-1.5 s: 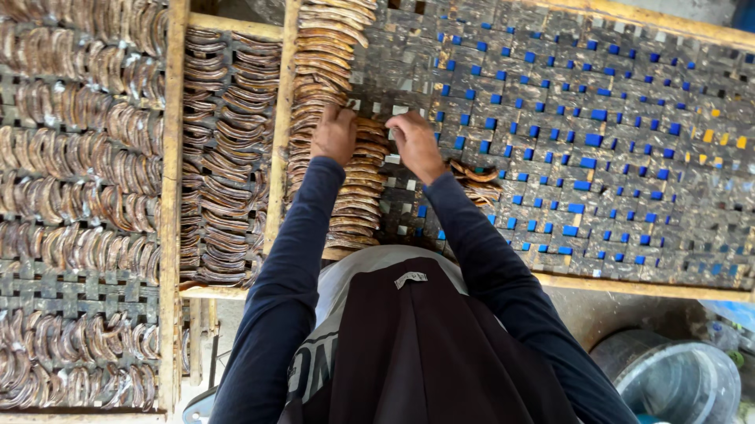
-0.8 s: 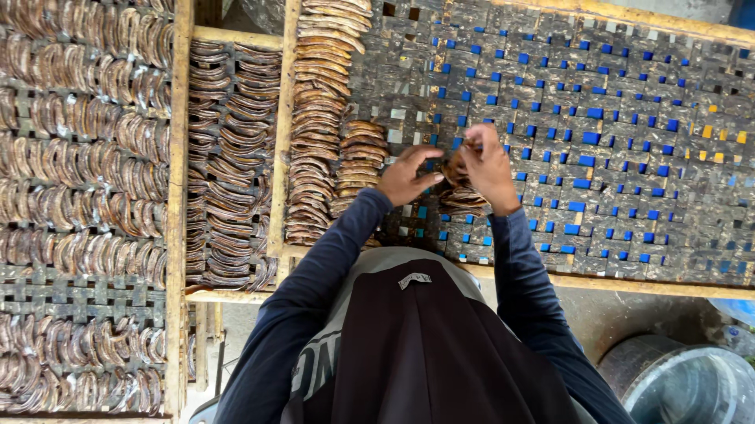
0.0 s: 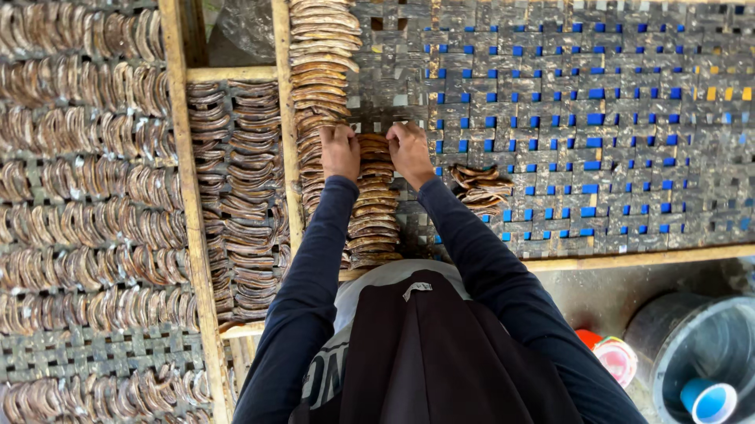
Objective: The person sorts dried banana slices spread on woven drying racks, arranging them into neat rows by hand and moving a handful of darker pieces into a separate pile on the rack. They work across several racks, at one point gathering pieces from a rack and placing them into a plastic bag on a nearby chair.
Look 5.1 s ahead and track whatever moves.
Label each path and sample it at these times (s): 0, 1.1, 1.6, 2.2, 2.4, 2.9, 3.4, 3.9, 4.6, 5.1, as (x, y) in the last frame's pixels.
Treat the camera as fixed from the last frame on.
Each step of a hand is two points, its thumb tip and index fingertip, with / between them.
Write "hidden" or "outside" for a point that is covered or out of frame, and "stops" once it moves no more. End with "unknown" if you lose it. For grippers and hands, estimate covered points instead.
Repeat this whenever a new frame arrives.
brown dried banana slice: hidden (427, 140) (361, 123) (355, 130) (355, 134) (360, 111) (365, 123) stops
orange-brown dried banana slice: hidden hidden hidden hidden hidden hidden (479, 180) (462, 177) (452, 185) (379, 127)
left hand: (354, 135)/(350, 132) (423, 151)/(421, 136) (351, 126)/(345, 112) (337, 120)/(332, 113) (330, 115)/(327, 107) (356, 113)/(357, 99) (349, 123)/(347, 121) (369, 140)/(368, 138) (429, 182)/(430, 177) (373, 138)/(375, 129)
right hand: (391, 138)/(390, 136) (424, 128)/(427, 126) (365, 119)/(372, 115) (371, 134)/(365, 125) (372, 137)/(354, 131) (366, 114)/(365, 104) (380, 128)/(379, 126) (460, 180)/(466, 168) (462, 181)/(466, 175) (397, 123)/(395, 116)

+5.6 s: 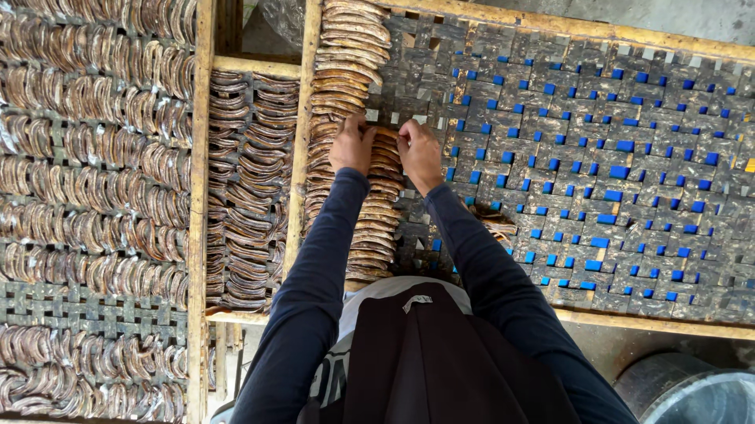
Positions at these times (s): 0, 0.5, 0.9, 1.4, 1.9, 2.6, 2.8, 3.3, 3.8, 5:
golden curved banana slice: hidden (461, 204) (464, 207) (436, 181) (405, 155) (388, 118) (371, 116) (387, 109) (346, 99) (390, 117)
left hand: (374, 127)/(362, 118) (348, 142)/(345, 140) (400, 176)/(395, 171) (430, 178)/(436, 171) (394, 155)/(403, 153) (356, 134)/(350, 120) (374, 138)/(372, 121) (368, 117)/(361, 95) (321, 103)/(316, 102) (369, 126)/(365, 113)
right hand: (399, 137)/(404, 134) (453, 159)/(453, 156) (454, 207)/(458, 196) (441, 184)/(440, 176) (409, 132)/(413, 124) (387, 111)/(392, 103) (376, 107)/(380, 98) (407, 113)/(411, 108) (372, 110)/(377, 104) (414, 126)/(419, 124)

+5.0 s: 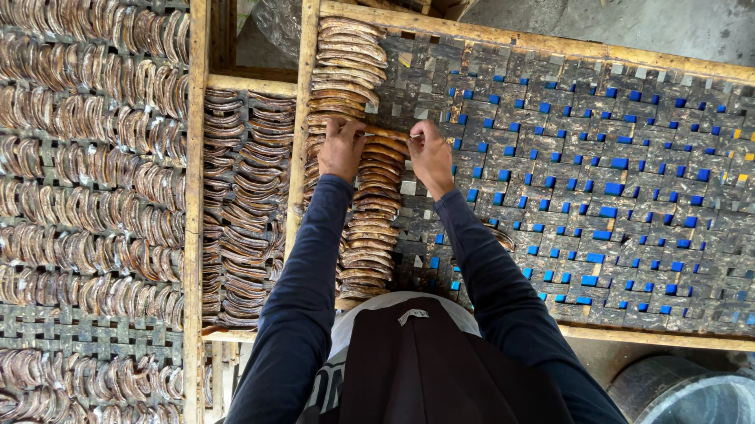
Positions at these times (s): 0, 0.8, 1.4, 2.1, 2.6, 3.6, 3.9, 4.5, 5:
golden dried banana slice: hidden hidden hidden hidden hidden (478, 220) (422, 186) (379, 113) (386, 117)
left hand: (364, 139)/(360, 126) (339, 112)/(358, 109) (382, 143)/(378, 128) (364, 122)/(356, 118) (358, 122)/(357, 119) (448, 207)/(449, 197) (395, 168)/(398, 166) (361, 133)/(360, 119) (369, 129)/(367, 121)
right hand: (409, 140)/(414, 137) (392, 145)/(392, 132) (387, 123)/(394, 104) (393, 125)/(396, 119) (423, 128)/(423, 125) (478, 219)/(488, 205) (430, 176)/(435, 168) (400, 118)/(401, 113) (413, 136)/(408, 129)

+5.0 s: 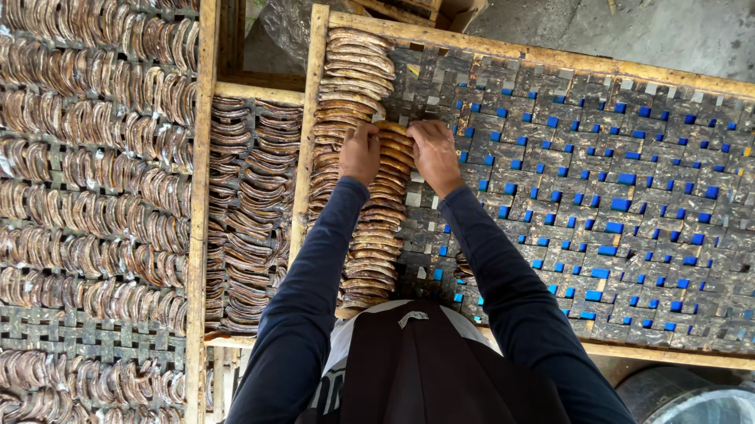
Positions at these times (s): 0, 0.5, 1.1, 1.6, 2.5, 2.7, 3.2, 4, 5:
curved dried banana slice: hidden hidden hidden hidden (478, 231) (478, 231) (471, 216) (410, 154) (404, 107)
left hand: (375, 136)/(372, 128) (367, 113)/(374, 107) (380, 123)/(380, 114) (378, 121)/(376, 115) (355, 132)/(355, 127) (372, 172)/(371, 168) (431, 227)/(430, 220) (393, 156)/(390, 153) (394, 115)/(398, 101)
right hand: (419, 144)/(414, 137) (392, 140)/(397, 126) (394, 131)/(399, 119) (406, 126)/(406, 122) (494, 165)/(489, 161) (543, 214)/(542, 210) (464, 237)/(465, 228) (422, 150)/(427, 145) (407, 100)/(410, 96)

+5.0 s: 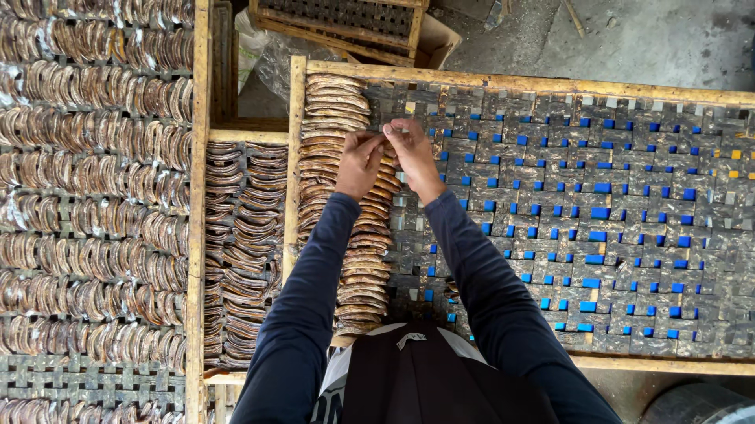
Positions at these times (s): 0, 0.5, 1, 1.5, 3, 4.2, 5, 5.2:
long orange-brown banana slice: hidden hidden hidden hidden (462, 288) (375, 140) (384, 133) (385, 134)
left hand: (378, 147)/(380, 133) (369, 131)/(370, 126) (347, 146)/(348, 142) (398, 231)/(399, 226) (388, 234)/(391, 242) (366, 143)/(365, 138) (370, 139)/(370, 124) (375, 141)/(378, 132)
right hand: (390, 132)/(393, 128) (394, 138)/(395, 136) (451, 159)/(449, 156) (450, 240)/(455, 234) (463, 295)/(465, 286) (388, 158)/(389, 153) (397, 139)/(398, 133) (398, 143)/(396, 136)

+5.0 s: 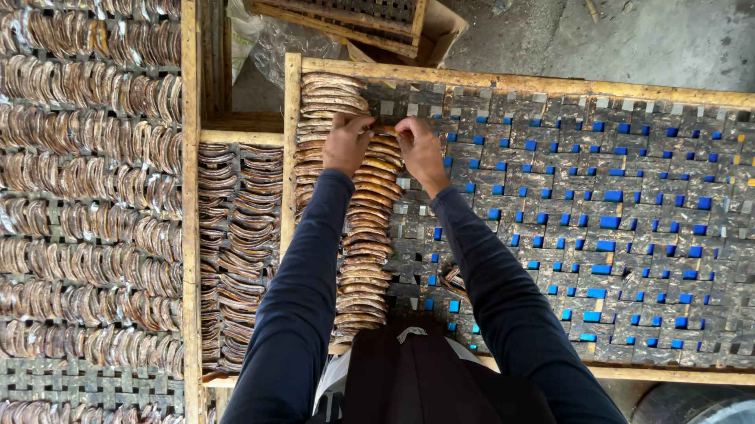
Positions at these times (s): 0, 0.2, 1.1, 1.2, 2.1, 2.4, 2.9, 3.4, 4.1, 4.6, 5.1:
thin brown banana slice: hidden hidden (464, 264) (457, 267) (428, 227) (409, 182) (391, 126) (393, 122) (393, 122) hidden hidden
brown dried banana slice: hidden hidden hidden hidden (462, 280) (462, 280) (462, 280) (462, 280) (436, 230) (392, 119) (394, 115)
left hand: (370, 133)/(370, 118) (376, 135)/(378, 126) (410, 216)/(411, 209) (421, 232)/(422, 224) (424, 224)/(422, 223) (398, 188)/(399, 179) (375, 121)/(372, 116) (363, 163)/(362, 162) (417, 214)/(422, 211) (379, 112)/(374, 108) (362, 123)/(361, 121)
right hand: (398, 134)/(399, 128) (400, 137)/(397, 130) (462, 266)/(458, 253) (458, 251)/(457, 245) (434, 224)/(431, 213) (420, 172)/(418, 167) (409, 127)/(409, 125) (469, 214)/(469, 208) (443, 241)/(440, 230) (408, 121)/(410, 116) (441, 145)/(440, 140)

